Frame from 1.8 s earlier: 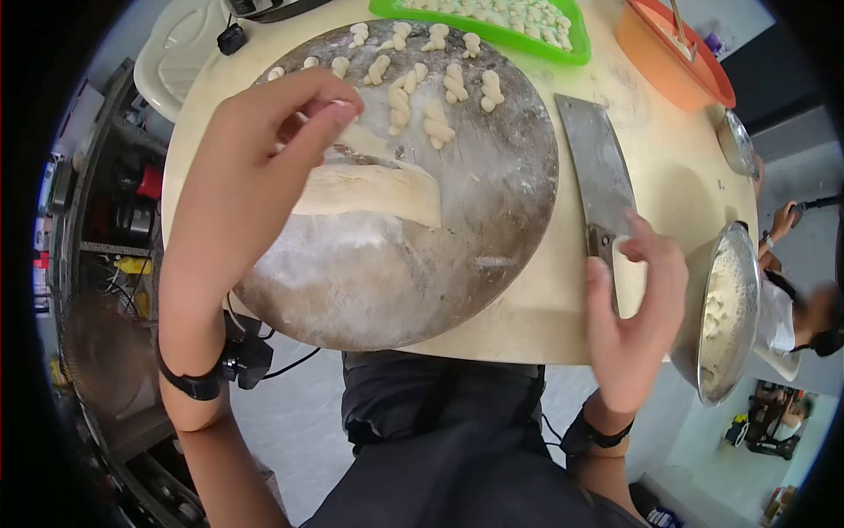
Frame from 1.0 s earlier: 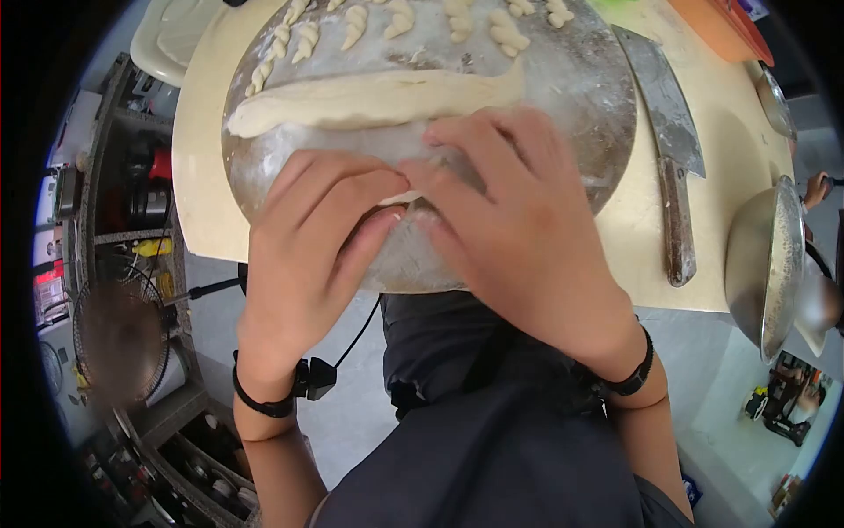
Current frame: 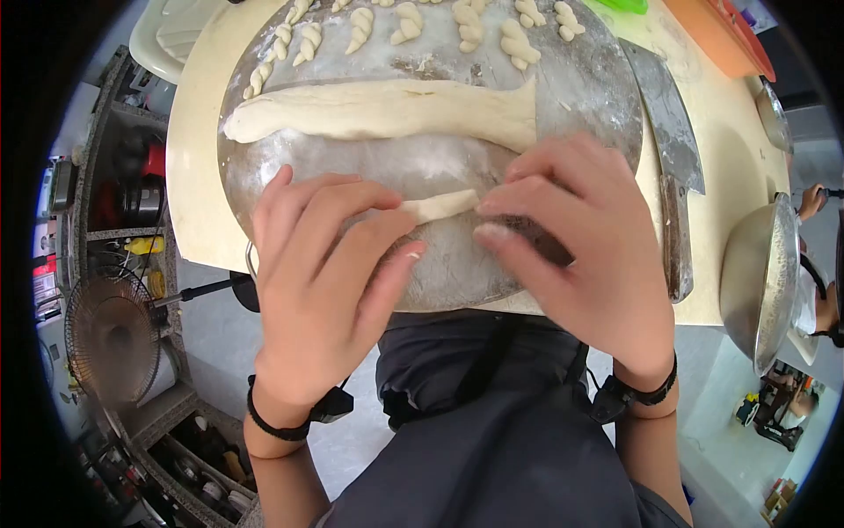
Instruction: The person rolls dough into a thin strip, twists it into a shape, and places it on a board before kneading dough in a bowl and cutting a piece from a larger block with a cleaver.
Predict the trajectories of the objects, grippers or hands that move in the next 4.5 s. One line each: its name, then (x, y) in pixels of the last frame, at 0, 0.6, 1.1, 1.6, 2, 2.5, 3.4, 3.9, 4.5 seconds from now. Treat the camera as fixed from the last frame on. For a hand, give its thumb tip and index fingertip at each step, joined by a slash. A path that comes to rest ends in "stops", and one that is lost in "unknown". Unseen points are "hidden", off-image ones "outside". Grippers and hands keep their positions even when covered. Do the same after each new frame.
thin dough strip: (433, 207) (427, 183) (435, 182) (440, 240) (437, 233) (426, 241) (454, 222) (458, 208) (458, 239)
left hand: (398, 252)/(400, 219) (377, 205)/(386, 178) (381, 207)/(392, 178) (254, 366)/(225, 299) (229, 482)/(189, 355) (467, 340)/(393, 162) (414, 249)/(428, 187) (492, 322)/(431, 186) (472, 375)/(401, 237)
right hand: (508, 226)/(499, 196) (476, 192)/(469, 163) (491, 188)/(482, 161) (403, 360)/(418, 242) (397, 379)/(415, 255) (449, 333)/(453, 237) (482, 309)/(494, 207) (486, 304)/(489, 214) (491, 351)/(500, 230)

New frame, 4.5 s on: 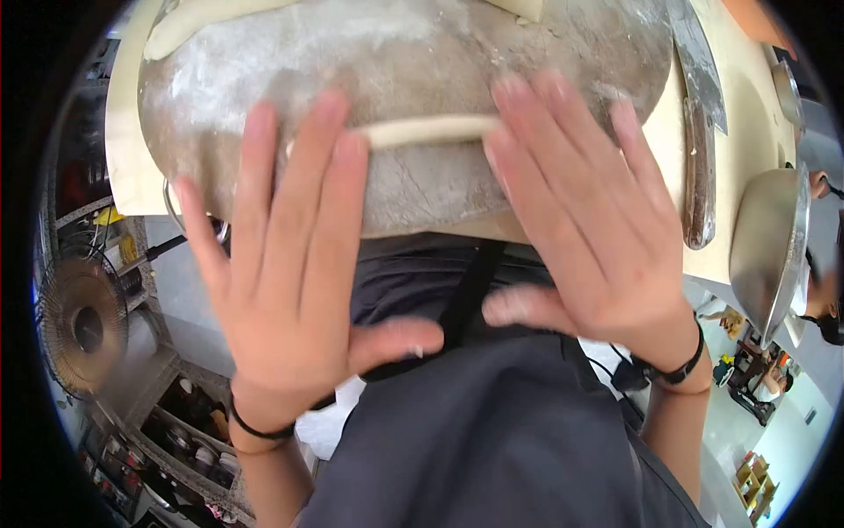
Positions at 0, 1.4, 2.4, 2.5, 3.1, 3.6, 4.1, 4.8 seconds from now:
thin dough strip: (422, 129) hidden (405, 129) (402, 129) (403, 168) (439, 226) outside (550, 23)
left hand: (446, 330)/(337, 131) (478, 308)/(393, 97) (448, 311)/(362, 125) (436, 301)/(364, 132) (396, 262)/(338, 135) (402, 237)/(417, 187) (519, 35)/(471, 36) outside/(497, 23)
right hand: (472, 297)/(489, 114) (417, 263)/(459, 112) (421, 281)/(453, 120) (419, 283)/(445, 113) (458, 235)/(440, 133) (494, 227)/(460, 195) (524, 207)/(715, 108) (575, 95)/(628, 40)

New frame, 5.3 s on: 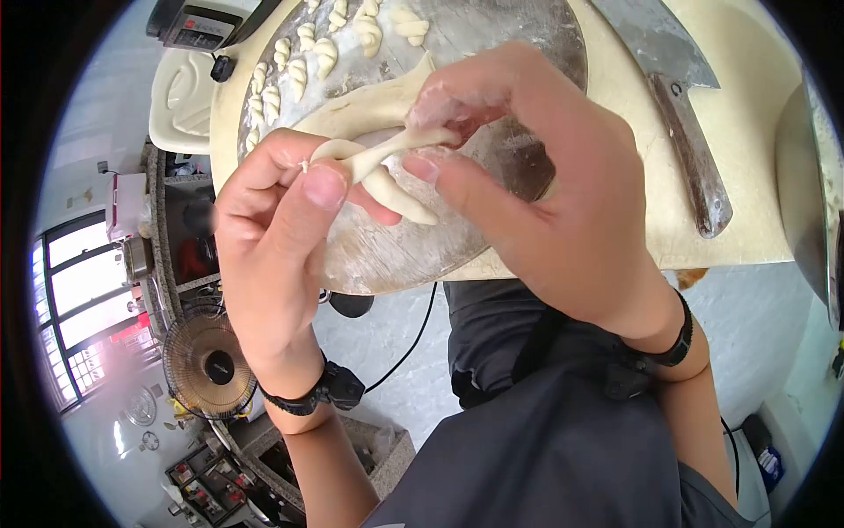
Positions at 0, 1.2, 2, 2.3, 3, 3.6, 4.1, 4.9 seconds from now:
thin dough strip: (373, 161) (358, 145) (391, 104) (386, 102) (285, 75) (291, 15) (287, 22) (287, 22)
left hand: (316, 165)/(351, 156) (310, 171)/(340, 144) (392, 143)/(384, 104) (391, 141)/(393, 92) (261, 61)/(273, 55) outside/(287, 13) (264, 16)/(267, 1) (277, 25)/(271, 10)
right hand: (433, 165)/(414, 117) (424, 169)/(402, 110) (450, 149)/(429, 112) (443, 147)/(426, 108) (453, 154)/(452, 107) (454, 186)/(450, 143) (450, 200)/(448, 162) (439, 232)/(430, 188)

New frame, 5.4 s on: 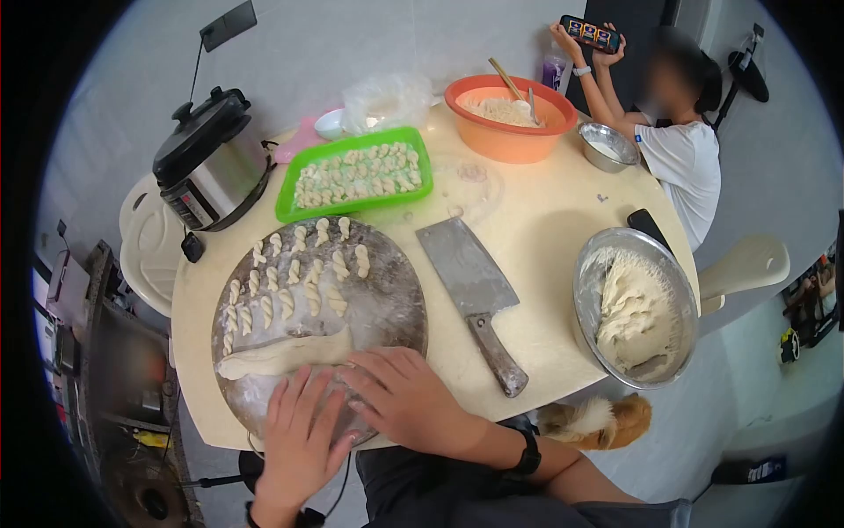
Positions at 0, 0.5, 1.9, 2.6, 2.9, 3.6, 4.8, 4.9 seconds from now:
cleaver with wooden handle: (471, 288) (471, 288) (471, 288) (471, 288) (471, 288) (472, 285) (315, 404) (318, 409)
left hand: (350, 436)/(334, 389) (346, 443)/(307, 388) (320, 413)/(285, 362) (336, 421)/(295, 363) (347, 429)/(301, 358) (351, 408)/(320, 342) (305, 408)/(279, 361) (302, 403)/(280, 359)
right hand: (357, 409)/(345, 370) (345, 447)/(333, 398) (325, 413)/(315, 354) (323, 418)/(312, 359) (346, 402)/(333, 344) (471, 342)/(471, 299) (336, 518)/(325, 441) (336, 520)/(322, 441)

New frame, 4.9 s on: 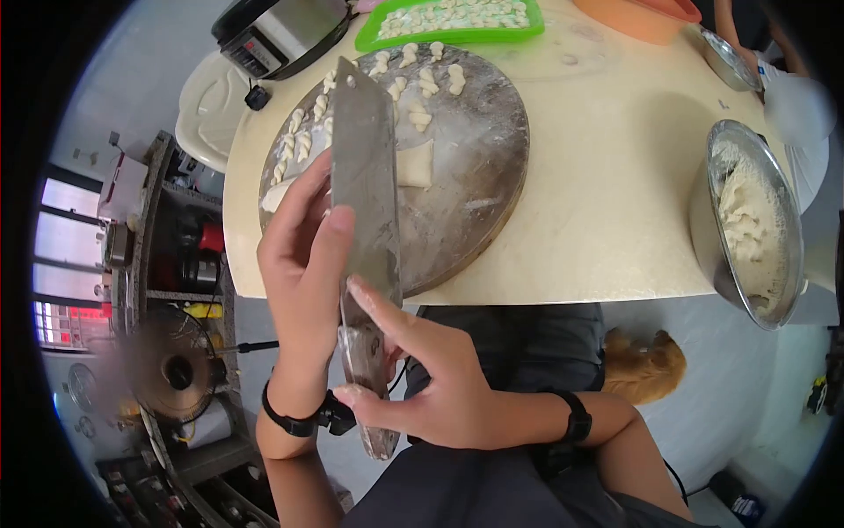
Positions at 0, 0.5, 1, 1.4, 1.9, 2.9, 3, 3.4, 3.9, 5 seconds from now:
cleaver with wooden handle: (365, 231) (389, 227) (392, 232) (390, 236) (385, 239) (382, 253) (383, 257) (503, 197) (622, 129) (596, 133)
left hand: (341, 208)/(325, 153) (368, 191)/(360, 149) (379, 185)/(366, 133) (377, 183)/(367, 128) (374, 183)/(369, 127) (356, 216)/(352, 154) (350, 211)/(350, 156) (402, 173)/(383, 118) (419, 182)/(415, 147) (395, 199)/(421, 161)
right hand: (347, 396)/(355, 268) (360, 374)/(374, 253) (356, 383)/(378, 252) (349, 389)/(373, 252) (349, 388)/(373, 250) (362, 411)/(373, 275) (366, 409)/(378, 274) (459, 366)/(508, 178) (609, 182)/(625, 125) (597, 197)/(615, 138)

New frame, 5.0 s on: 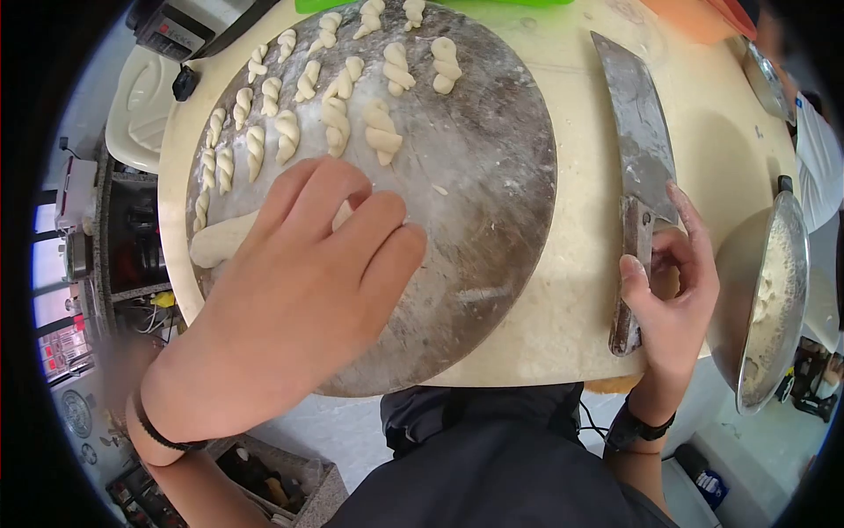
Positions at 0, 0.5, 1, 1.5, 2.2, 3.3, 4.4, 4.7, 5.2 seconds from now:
cleaver with wooden handle: (640, 172) (636, 175) (654, 158) stops
small cut dough piece: hidden (292, 292) (353, 336) (367, 348) (386, 364) (388, 355) hidden hidden hidden
left hand: (355, 294)/(390, 243) (313, 308)/(299, 269) (403, 406)/(353, 347) (441, 400)/(368, 321) (444, 426)/(371, 369) (436, 394)/(366, 320) (425, 372)/(380, 312) (427, 374)/(383, 316) (426, 374)/(386, 317)
right hand: (626, 268)/(664, 190) (626, 272)/(657, 200) (663, 267)/(697, 209) (427, 385)/(385, 320) (419, 382)/(359, 331) (400, 358)/(396, 338) (387, 342)/(370, 312) (386, 340)/(360, 287) (387, 337)/(359, 276)

